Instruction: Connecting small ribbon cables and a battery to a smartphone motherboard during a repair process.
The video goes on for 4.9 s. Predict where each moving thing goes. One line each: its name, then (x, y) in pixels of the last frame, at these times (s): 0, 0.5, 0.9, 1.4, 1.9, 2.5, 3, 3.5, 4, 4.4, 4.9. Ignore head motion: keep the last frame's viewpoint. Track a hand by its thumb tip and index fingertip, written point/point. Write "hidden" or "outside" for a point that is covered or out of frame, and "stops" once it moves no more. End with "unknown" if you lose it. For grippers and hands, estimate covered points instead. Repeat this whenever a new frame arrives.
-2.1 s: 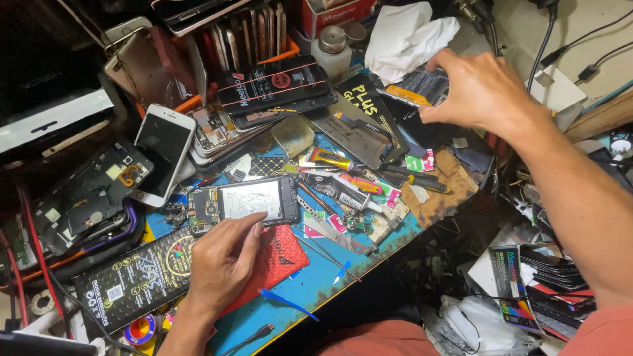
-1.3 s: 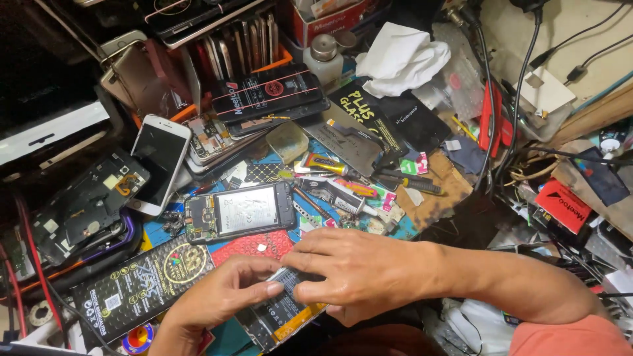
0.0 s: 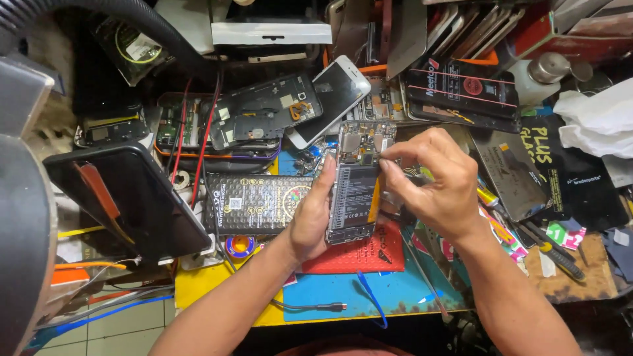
opened smartphone with exposed battery and orange ribbon: (359, 182) (362, 181) (367, 185) (360, 180) (355, 178) (358, 181) (341, 167) (306, 148) (311, 153) (316, 167) (303, 156)
left hand: (331, 162)/(388, 170) (339, 174)/(388, 175) (343, 170)/(394, 185) (333, 154)/(393, 177) (329, 158)/(387, 171) (331, 162)/(385, 167) (304, 141)/(365, 146) (277, 145)/(340, 128) (303, 165)/(347, 135) (326, 180)/(345, 140) (306, 160)/(327, 124)
right hand: (380, 159)/(382, 150) (383, 158)/(381, 154) (388, 164)/(394, 163) (405, 155)/(408, 152) (383, 167)/(384, 158) (386, 164)/(385, 146) (378, 172)/(377, 162) (402, 182)/(395, 172) (436, 166)/(407, 164) (444, 159)/(410, 159) (447, 154)/(408, 162)

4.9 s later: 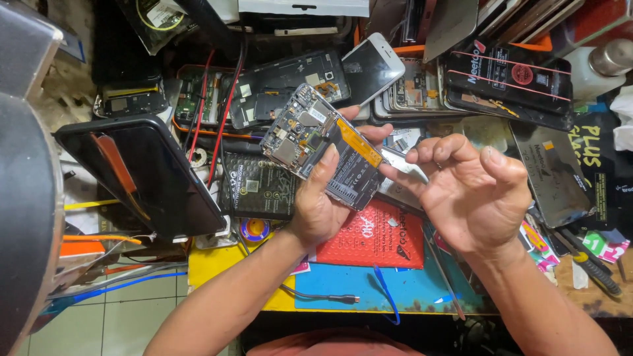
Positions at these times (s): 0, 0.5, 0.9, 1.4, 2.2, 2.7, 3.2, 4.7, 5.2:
opened smartphone with exposed battery and orange ribbon: (328, 147) (332, 147) (346, 155) (353, 163) (373, 182) (380, 186) (384, 189) stops
left hand: (332, 152)/(356, 115) (318, 133)/(360, 107) (324, 136)/(380, 117) (306, 131)/(390, 122) (342, 141)/(406, 148) (380, 175)/(408, 183) (387, 187)/(416, 184) (397, 182)/(414, 174) (399, 187)/(413, 182)
right hand: (489, 156)/(443, 162) (409, 176)/(409, 159) (391, 192)/(386, 187) (404, 173)/(413, 179) (402, 172)/(409, 150) (404, 175)/(410, 150) (400, 173)/(417, 160) (411, 177)/(434, 136) (411, 174)/(431, 141)

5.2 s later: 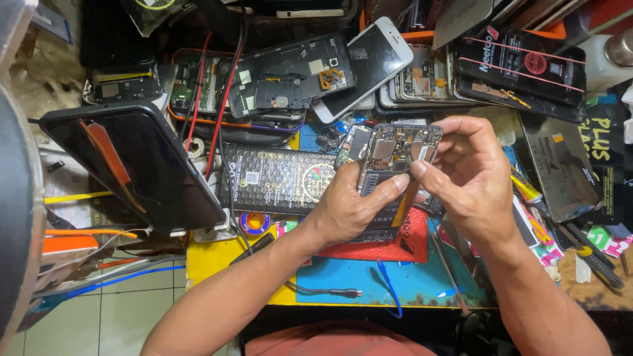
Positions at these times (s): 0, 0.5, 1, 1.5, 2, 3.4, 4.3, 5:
opened smartphone with exposed battery and orange ribbon: (392, 181) (396, 184) (385, 171) (392, 163) (355, 146) (372, 163) (378, 170) (408, 114)
blue USB charging cable: (392, 290) (392, 290) (392, 290) (392, 290) (392, 290) (412, 323) (416, 328) (414, 272)
left hand: (405, 179)/(419, 174) (409, 187)/(420, 188) (350, 140)/(419, 159) (379, 163)/(402, 122) (312, 110)/(368, 112) (336, 131)/(383, 116) (360, 153)/(382, 126) (384, 146)/(372, 104)
right hand: (417, 165)/(439, 131) (416, 171)/(442, 139) (404, 172)/(428, 130) (383, 195)/(393, 165) (410, 189)/(426, 204) (405, 252)/(410, 238) (422, 234)/(426, 239) (430, 182)/(419, 141)

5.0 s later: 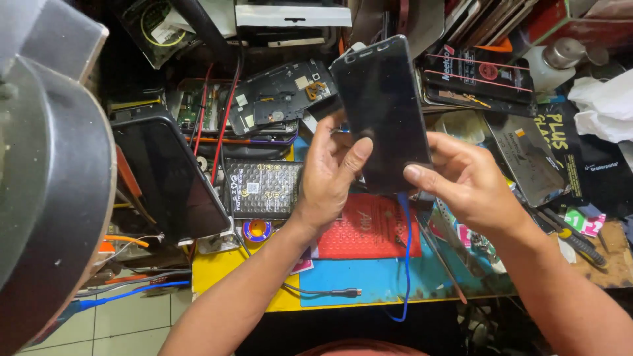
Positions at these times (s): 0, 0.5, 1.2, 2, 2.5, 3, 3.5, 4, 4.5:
opened smartphone with exposed battery and orange ribbon: (384, 117) (373, 113) (359, 100) (358, 112) (358, 110) (391, 139) (390, 139) (376, 155) (348, 178)
blue USB charging cable: (408, 262) (408, 262) (405, 249) (403, 240) stops
left hand: (366, 144)/(353, 113) (379, 151)/(376, 153) (365, 139)/(371, 138) (364, 153)/(367, 152) (384, 166)/(375, 158) (383, 171)/(381, 181) (377, 171)/(376, 183) (359, 155)/(366, 143) (337, 136)/(388, 157)
right hand: (409, 172)/(397, 140) (399, 188)/(386, 140) (389, 186)/(380, 133) (375, 178)/(375, 150) (407, 154)/(386, 149) (410, 153)/(401, 147) (413, 149)/(401, 148) (400, 170)/(391, 160) (394, 183)/(386, 154)

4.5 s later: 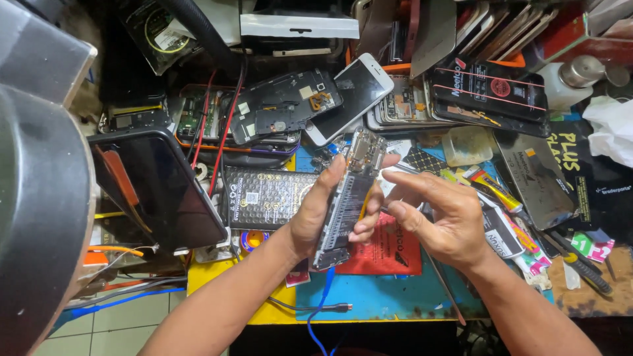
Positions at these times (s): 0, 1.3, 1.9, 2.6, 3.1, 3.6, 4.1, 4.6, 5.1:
opened smartphone with exposed battery and orange ribbon: (349, 198) (351, 201) (348, 201) (499, 174) (457, 172) (351, 213) (341, 216) (348, 214) (343, 225)
left hand: (339, 155)/(391, 178) (339, 153)/(393, 195) (333, 152)/(384, 198) (514, 148)/(538, 135) (467, 154)/(463, 124) (334, 177)/(369, 153) (326, 185)/(364, 151) (335, 203)/(372, 149) (337, 180)/(370, 232)
right hand: (396, 205)/(389, 175) (386, 198)/(373, 183) (385, 196)/(375, 185) unknown

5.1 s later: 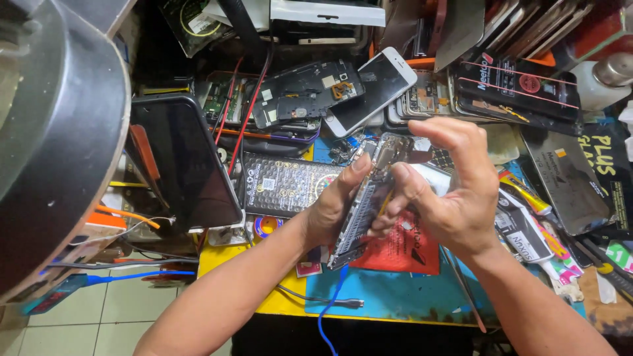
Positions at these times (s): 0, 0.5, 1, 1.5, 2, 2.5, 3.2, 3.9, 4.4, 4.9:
opened smartphone with exposed battery and orange ribbon: (368, 200) (362, 190) (356, 175) (316, 147) (314, 145) (373, 184) (373, 187) (369, 178) (373, 185) (375, 191)
blue USB charging cable: (324, 311) (324, 311) (324, 311) (346, 277) (374, 241) (445, 288) (438, 282) (441, 284) (439, 283) (427, 287)
left hand: (363, 155)/(393, 210) (357, 139)/(414, 176) (335, 127)/(410, 136) (271, 114)/(330, 85) (264, 108)/(335, 82) (356, 137)/(417, 178) (363, 139)/(417, 164) (351, 128)/(421, 146) (358, 136)/(417, 178) (371, 143)/(417, 206)
right hand: (401, 166)/(416, 130) (406, 150)/(413, 124) (393, 163)/(390, 156) (344, 236)/(352, 226) (400, 161)/(383, 172) (402, 164)/(407, 160) (399, 164)/(405, 165) (406, 164)/(406, 160) (409, 161)/(413, 156) (389, 174)/(388, 168)

